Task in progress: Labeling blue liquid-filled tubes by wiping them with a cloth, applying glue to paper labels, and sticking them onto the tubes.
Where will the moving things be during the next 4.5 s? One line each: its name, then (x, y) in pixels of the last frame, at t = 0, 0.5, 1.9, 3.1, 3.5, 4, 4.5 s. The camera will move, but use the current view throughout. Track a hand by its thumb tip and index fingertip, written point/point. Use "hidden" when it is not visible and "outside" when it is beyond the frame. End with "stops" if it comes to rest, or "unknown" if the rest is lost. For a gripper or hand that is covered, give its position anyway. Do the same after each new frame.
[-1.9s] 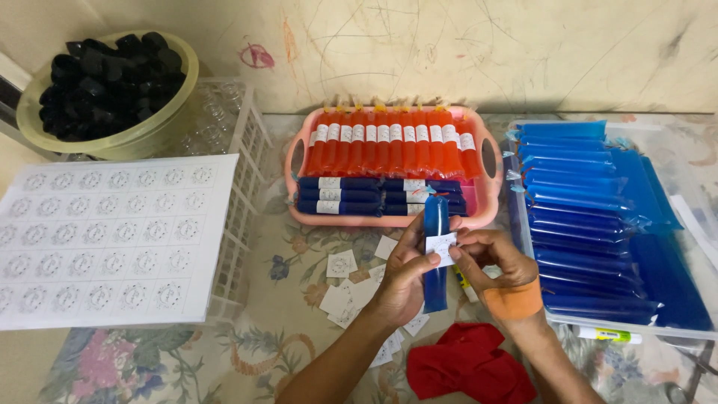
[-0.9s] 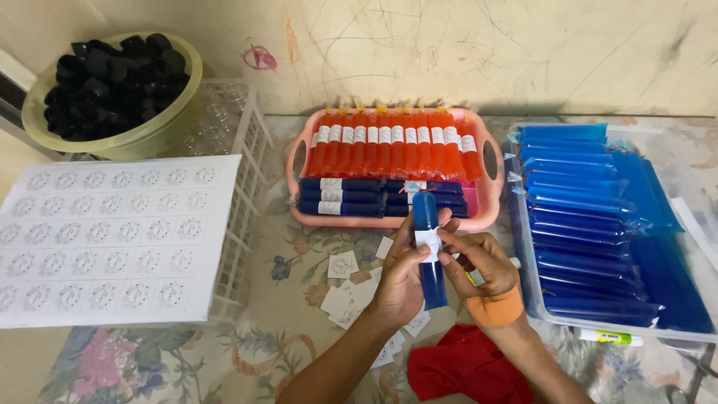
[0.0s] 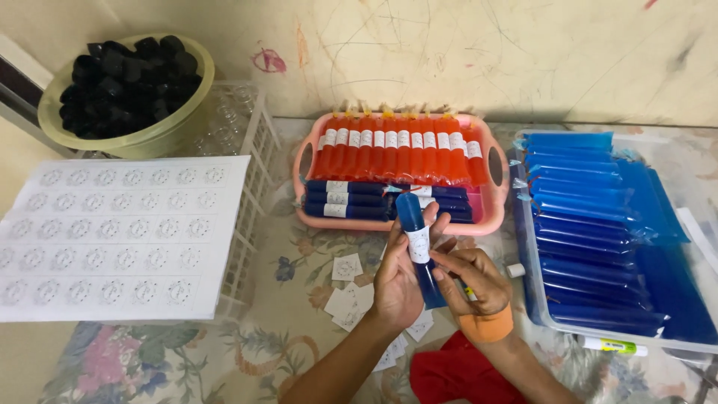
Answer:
blue liquid-filled tube: (421, 251) (433, 257) (456, 264) (445, 279) (462, 251) (450, 249) (445, 250)
white paper label: (418, 246) (431, 253) hidden hidden (467, 242) (450, 249) (444, 249)
left hand: (405, 236)/(415, 204) (418, 245)/(436, 216) (426, 242)/(469, 233) (431, 265)/(446, 256) (432, 244)/(461, 237) (433, 247)/(447, 225) (425, 244)/(441, 223)
right hand: (436, 269)/(438, 250) (442, 267)/(443, 244) (463, 260)/(443, 257) (456, 274)/(436, 277) (469, 257)/(462, 232) (448, 267)/(459, 237) (444, 271)/(455, 250)

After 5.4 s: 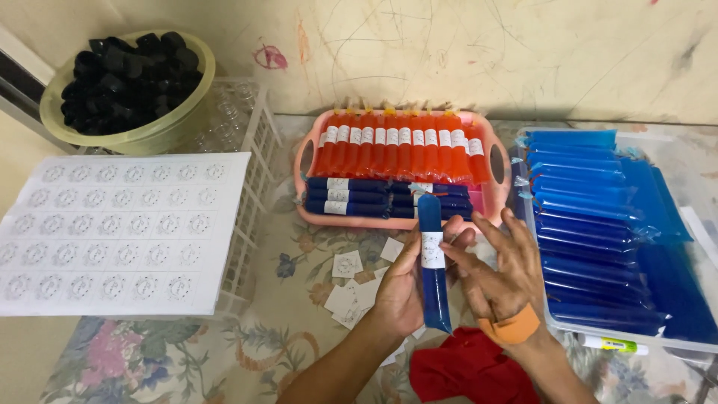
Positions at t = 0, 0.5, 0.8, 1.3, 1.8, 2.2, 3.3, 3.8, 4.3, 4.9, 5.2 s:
white paper label: (432, 250) (426, 249) (430, 249) (442, 260) (437, 256) (431, 252) (439, 261) (432, 259) (445, 261) (423, 252) (422, 251)
left hand: (419, 229)/(461, 223) (415, 229)/(450, 218) (418, 230)/(456, 222) (428, 238)/(474, 233) (424, 234)/(469, 229) (414, 238)/(431, 215) (426, 259)/(435, 218) (419, 252)/(424, 216) (434, 259)/(445, 228) (409, 239)/(425, 212) (403, 237)/(431, 222)
right hand: (461, 270)/(446, 249) (454, 273)/(433, 261) (465, 274)/(443, 261) (476, 259)/(455, 244) (475, 266)/(457, 252) (465, 273)/(462, 240) (435, 277)/(443, 249) (429, 277)/(433, 252) (444, 273)/(452, 257) (430, 284)/(434, 260) (426, 292)/(432, 264)

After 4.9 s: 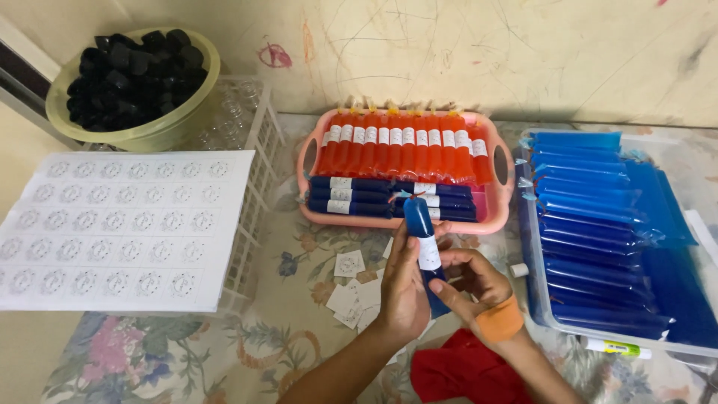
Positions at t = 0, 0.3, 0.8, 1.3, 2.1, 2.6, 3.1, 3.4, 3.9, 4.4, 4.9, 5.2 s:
blue liquid-filled tube: (427, 257) (428, 255) (425, 261) (429, 265) (425, 265) (427, 266) (436, 264) (446, 258) (467, 264) (464, 271) (457, 277) (448, 268)
white paper label: (427, 252) (426, 252) (424, 257) (429, 262) (424, 261) (426, 265) (440, 262) (451, 253) hidden hidden hidden hidden
left hand: (414, 240)/(430, 213) (408, 238)/(436, 223) (402, 239)/(450, 227) (409, 241)/(455, 232) (407, 240)/(449, 233) (409, 242)/(453, 239) (430, 252)/(430, 214) (435, 245)/(433, 210) (439, 251)/(440, 204) (444, 260)/(464, 246) (445, 266)/(462, 240) (436, 262)/(446, 236)
right hand: (433, 285)/(438, 261) (430, 294)/(436, 265) (423, 300)/(449, 256) (426, 305)/(446, 243) (422, 307)/(441, 256) (421, 308)/(443, 251) (436, 288)/(445, 244) (456, 269)/(447, 240) (477, 269)/(456, 268) (474, 274)/(451, 276) (466, 276)/(447, 294) (469, 274)/(448, 255)

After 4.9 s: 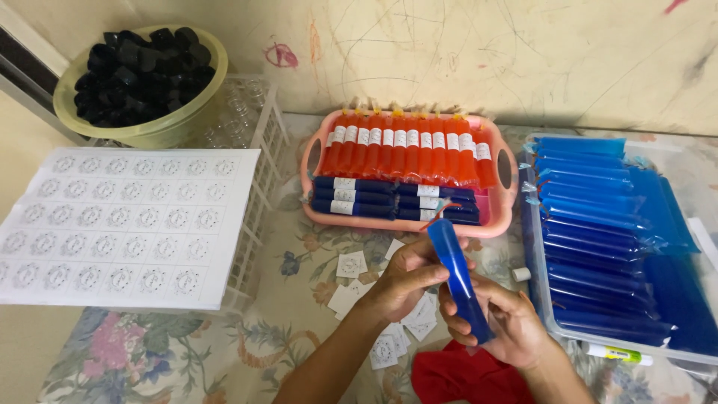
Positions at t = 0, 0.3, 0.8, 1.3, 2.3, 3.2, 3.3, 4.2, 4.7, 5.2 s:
blue liquid-filled tube: (459, 281) (450, 271) (458, 262) (459, 264) (459, 266) (463, 268) (463, 268) (460, 268) stops
left hand: (448, 269)/(465, 243) (438, 265)/(448, 239) (449, 263)/(453, 237) (445, 265)/(452, 247) (447, 266)/(449, 253) (453, 270)/(453, 253) (452, 270)/(453, 248) (446, 266)/(452, 249) (445, 265)/(450, 250) (441, 266)/(445, 248)
right hand: (468, 279)/(448, 297) (471, 278)/(450, 258) (455, 283)/(467, 260) (456, 285)/(466, 263) (455, 287)/(465, 264) (458, 283)/(463, 271) (459, 283)/(462, 270) (457, 285)/(460, 271) (454, 291)/(465, 266) (455, 294)/(468, 269)

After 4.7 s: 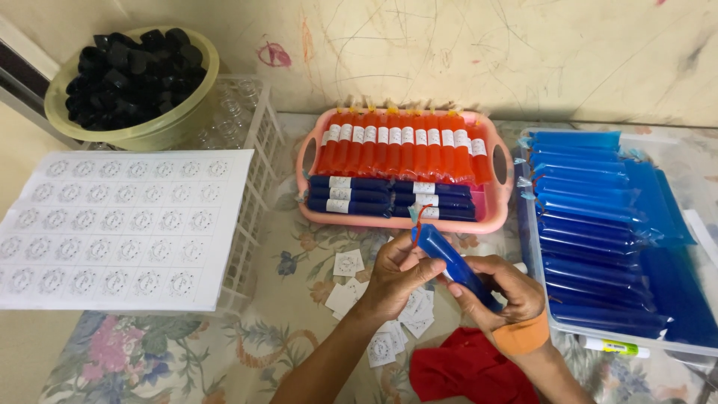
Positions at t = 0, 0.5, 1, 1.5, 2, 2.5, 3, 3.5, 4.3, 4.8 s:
blue liquid-filled tube: (455, 267) (454, 269) (444, 286) (442, 281) (453, 257) (443, 245) (450, 267) (454, 247) stops
white paper label: (447, 274) hidden hidden hidden (464, 255) (448, 252) (450, 267) (456, 252) (448, 248) (451, 241)
left hand: (442, 261)/(446, 247) (438, 263)/(441, 245) (426, 265)/(441, 249) (429, 267)/(450, 234) (430, 252)/(453, 253) (438, 248)/(454, 230) (440, 258)/(466, 228) (437, 246)/(447, 232) (435, 242)/(438, 234) (433, 237)/(434, 233)
right hand: (451, 288)/(462, 262) (452, 290)/(465, 265) (463, 286)/(414, 296) (459, 297)/(423, 287) (462, 276)/(436, 253) (448, 281)/(451, 246) (463, 279)/(440, 258) (461, 274)/(478, 238) (453, 271)/(457, 229) (453, 255)/(447, 229)

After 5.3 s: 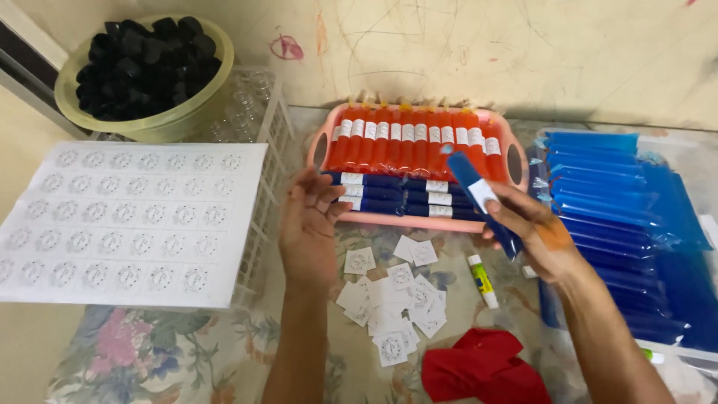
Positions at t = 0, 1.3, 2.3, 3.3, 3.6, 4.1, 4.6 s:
blue liquid-filled tube: (484, 204) (444, 213) (438, 213) stops
white paper label: (482, 195) (446, 213) (440, 213) stops
left hand: (292, 191)/(312, 170) (286, 197)/(302, 175) (296, 195)/(313, 173) (431, 214)/(432, 205) stops
right hand: (489, 203)/(487, 188) (451, 217)/(441, 207) (446, 217)/(439, 205) stops

